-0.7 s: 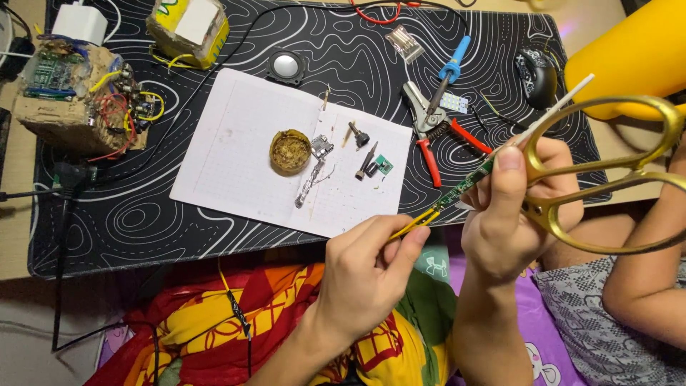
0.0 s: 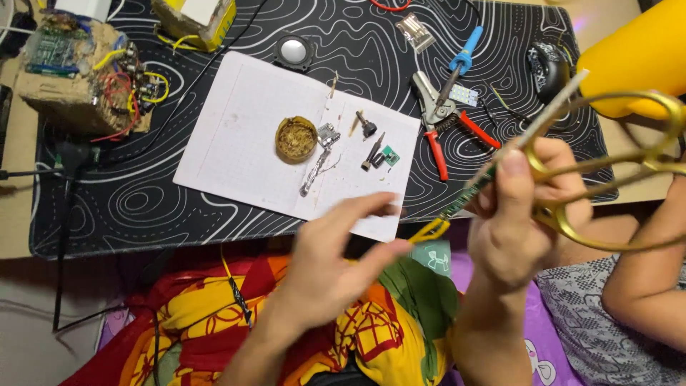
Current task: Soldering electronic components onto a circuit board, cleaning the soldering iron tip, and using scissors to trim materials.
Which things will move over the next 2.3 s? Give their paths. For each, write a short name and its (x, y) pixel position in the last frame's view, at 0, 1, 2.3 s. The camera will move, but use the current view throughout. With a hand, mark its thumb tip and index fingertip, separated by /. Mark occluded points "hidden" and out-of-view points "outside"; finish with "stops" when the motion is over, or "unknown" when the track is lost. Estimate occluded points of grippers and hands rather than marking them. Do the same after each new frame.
gold-handled scissors: (590, 177) (674, 251) outside
narrow green circuit board with yellow cable: (472, 191) outside (517, 35)
blue and black soldering iron handle: hidden (350, 301) (427, 164)
left hand: (393, 247)/(392, 206) (337, 299)/(335, 285) (415, 200)/(427, 157)
right hand: (519, 157)/(518, 152) outside outside

